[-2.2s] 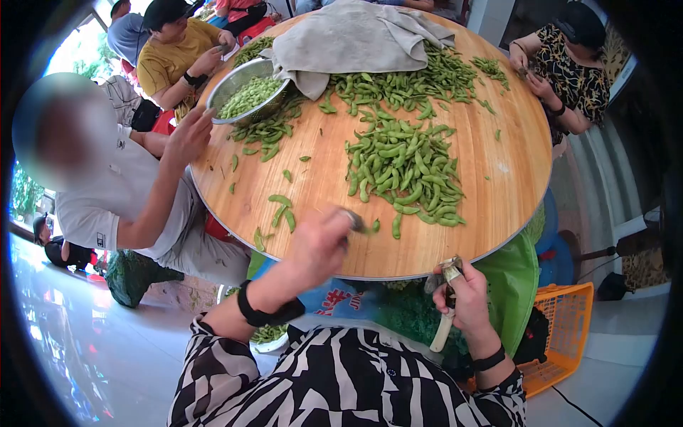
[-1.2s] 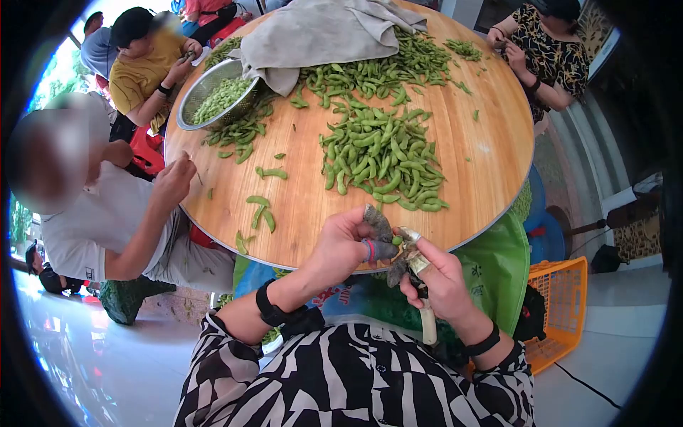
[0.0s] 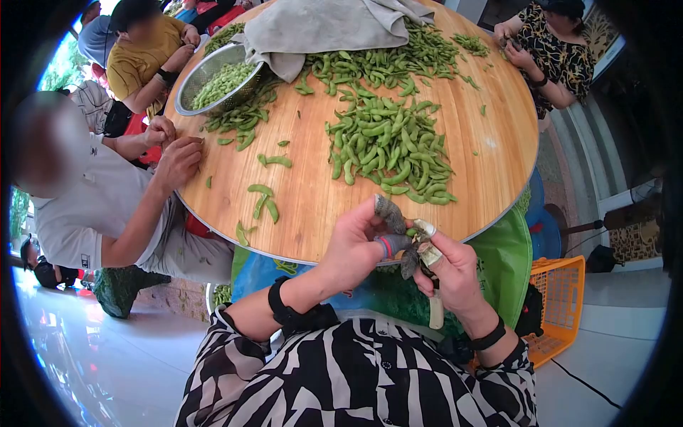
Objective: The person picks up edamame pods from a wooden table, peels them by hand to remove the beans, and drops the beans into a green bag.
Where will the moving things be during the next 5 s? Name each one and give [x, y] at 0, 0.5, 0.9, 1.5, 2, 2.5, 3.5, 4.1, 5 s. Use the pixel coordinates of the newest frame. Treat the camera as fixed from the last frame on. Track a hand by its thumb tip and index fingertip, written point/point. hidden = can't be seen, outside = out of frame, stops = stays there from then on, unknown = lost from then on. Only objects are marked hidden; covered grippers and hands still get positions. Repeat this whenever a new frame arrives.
small knife with cream handle: [433, 288] [429, 290] [427, 293] [430, 296] hidden hidden [441, 303] [435, 289] [444, 282]
short green edamame pod: [411, 233] [409, 232] [404, 235] [404, 245] [409, 254] [417, 264] hidden hidden hidden
green edamame pod: [388, 202] [388, 202] [388, 202] [388, 202] [388, 202] [388, 202] [392, 206] [420, 222] [420, 237]
left hand: [406, 243]/[403, 218] [394, 241]/[399, 221] [393, 240]/[395, 222] [393, 240]/[390, 219] [395, 245]/[400, 232] [408, 271]/[412, 254] [377, 214]/[388, 206] [408, 233]/[408, 208] [405, 229]/[407, 209]
right hand: [424, 249]/[407, 225] [421, 249]/[405, 225] [416, 252]/[402, 226] [417, 260]/[399, 235] [412, 271]/[412, 248] [422, 275]/[422, 263] [440, 260]/[421, 254] [436, 244]/[414, 220] [430, 254]/[414, 231]

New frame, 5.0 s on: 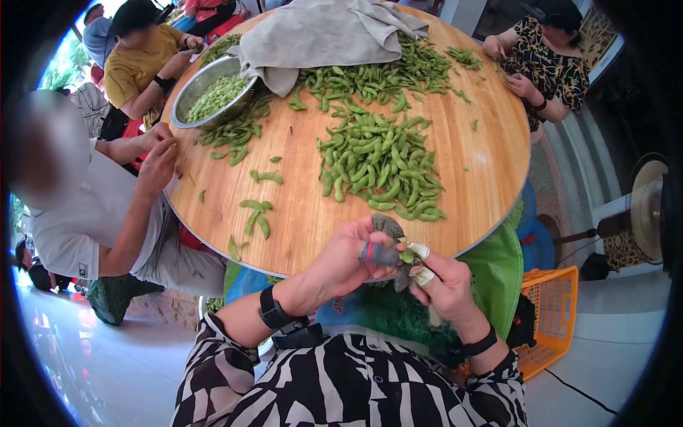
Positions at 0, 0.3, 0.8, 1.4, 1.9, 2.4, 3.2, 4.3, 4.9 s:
small knife with cream handle: [431, 299] hidden hidden hidden [423, 306] [427, 318] [426, 308] stops
green edamame pod: hidden hidden hidden hidden hidden hidden [391, 222] [407, 253] [404, 249]
left hand: [392, 248]/[395, 228] [408, 255]/[407, 236] [354, 238]/[360, 221] [270, 234]/[268, 212] [271, 244]/[271, 226] [428, 227]/[437, 216] [392, 235]/[393, 226] [392, 257]/[395, 227] [392, 263]/[401, 242]
right hand: [417, 272]/[402, 249] [419, 272]/[414, 250] [422, 280]/[419, 270] [408, 291]/[404, 282] [425, 265]/[403, 257] [435, 280]/[416, 270] [430, 267]/[410, 244] [422, 268]/[403, 245] [425, 255]/[409, 252]

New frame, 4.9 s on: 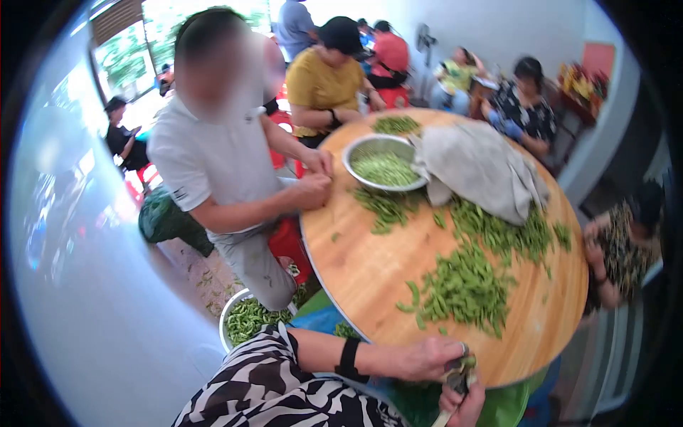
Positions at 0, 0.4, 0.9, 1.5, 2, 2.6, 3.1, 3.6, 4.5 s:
green edamame pod: [465, 362] [472, 362] [475, 364] [461, 375] [447, 384] hidden hidden hidden hidden
green edamame pod: hidden hidden [443, 334] [443, 334] [443, 334] [443, 334] [443, 334] [451, 346] [457, 360]
left hand: [454, 366]/[469, 355] [456, 369]/[473, 355] [464, 373]/[474, 357] [448, 377]/[458, 376] [435, 386]/[445, 386] [389, 311]/[411, 307] [434, 383]/[447, 376] [447, 345]/[455, 340] [457, 360]/[461, 343]
right hand: [474, 372]/[464, 365] [481, 368]/[467, 367] [484, 372]/[466, 370] [458, 382]/[472, 371] [446, 393]/[458, 384] [446, 405]/[451, 391] [464, 400]/[470, 388] [470, 392]/[465, 375] [462, 373]/[461, 353]

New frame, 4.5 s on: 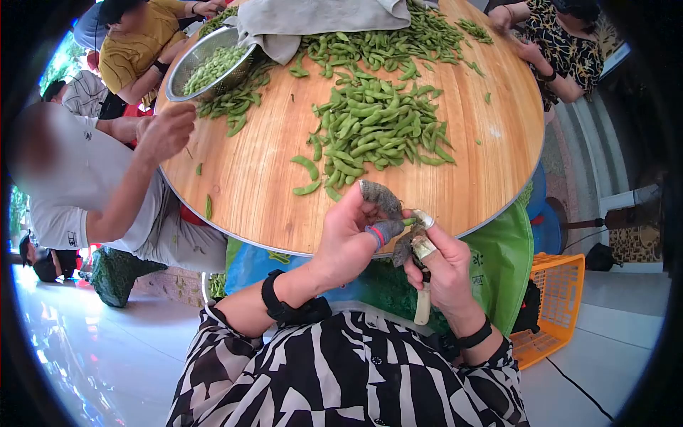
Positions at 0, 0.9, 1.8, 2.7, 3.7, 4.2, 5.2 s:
small knife with cream handle: [425, 284] [429, 292] [469, 276] [438, 291] [426, 287] [425, 283] [436, 296]
curved green edamame pod: [307, 189] [307, 189] [307, 189] [307, 189] [403, 222] [405, 222] [416, 226]
left hand: [400, 228]/[391, 202] [400, 221]/[401, 220] [394, 237]/[400, 236] [276, 202]/[280, 189] [390, 231]/[387, 203] [393, 229]/[387, 201] [406, 237]/[408, 224]
right hand: [420, 240]/[405, 213] [424, 245]/[408, 220] [451, 238]/[448, 232] [424, 272]/[413, 260] [421, 240]/[400, 213] [417, 242]/[401, 216] [436, 244]/[412, 219]

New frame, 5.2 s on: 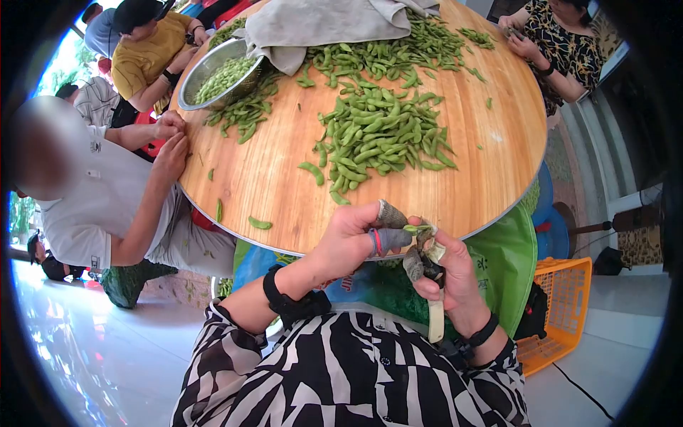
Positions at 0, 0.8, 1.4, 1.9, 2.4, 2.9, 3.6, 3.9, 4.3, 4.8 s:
small knife with cream handle: [434, 295] [446, 300] [458, 300] [440, 294] [428, 289] [436, 299] [437, 297] [434, 299] [432, 296] [442, 256]
curved green edamame pod: [416, 228] [426, 252] [435, 253] hidden hidden hidden hidden hidden hidden hidden
curved green edamame pod: [314, 172] [314, 172] [314, 172] [314, 172] [327, 183] [417, 225] [416, 238] [410, 232] [411, 227] [419, 236]
left hand: [404, 238]/[407, 226] [419, 250]/[428, 238] [417, 252]/[434, 238] [266, 205]/[277, 186] [331, 199]/[333, 190] [404, 233]/[411, 228] [397, 228]/[412, 231] [400, 243]/[407, 225] [401, 226]/[401, 232] [398, 248]/[407, 245]
right hand: [434, 244]/[410, 220] [434, 267]/[421, 242] [450, 264]/[439, 241] [435, 254]/[416, 238] [426, 250]/[404, 226] [437, 249]/[414, 221] [435, 249]/[411, 230] [429, 247]/[409, 225] [429, 244]/[410, 223] [423, 250]/[434, 228]

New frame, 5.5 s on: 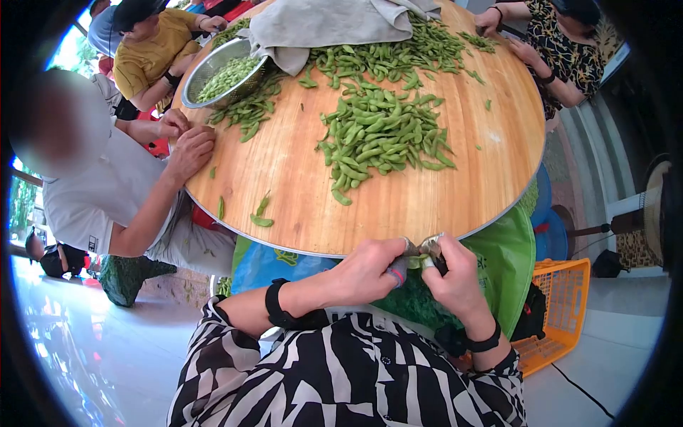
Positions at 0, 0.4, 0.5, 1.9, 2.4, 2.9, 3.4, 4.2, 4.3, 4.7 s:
small knife with cream handle: hidden hidden hidden [437, 301] [442, 293] [443, 292] [440, 292] [444, 299] [448, 297] [460, 273]
green edamame pod: hidden hidden hidden [352, 177] [421, 215] [430, 222] [430, 227] [432, 223] [437, 224] [439, 234]
left hand: [397, 269]/[396, 262] [409, 270]/[416, 263] [412, 274]/[420, 266] [341, 183]/[356, 166] [406, 229]/[411, 209] [416, 229]/[414, 199] [414, 232]/[412, 194] [420, 234]/[422, 223] [418, 230]/[420, 223] [420, 239]/[422, 239]
right hand: [430, 266]/[433, 253] [433, 281]/[438, 271] [434, 284]/[439, 274] [452, 249]/[427, 242] [445, 240]/[423, 217] [449, 240]/[424, 216] [441, 244]/[422, 220] [446, 243]/[426, 220] [449, 242]/[428, 220] [443, 235]/[446, 220]

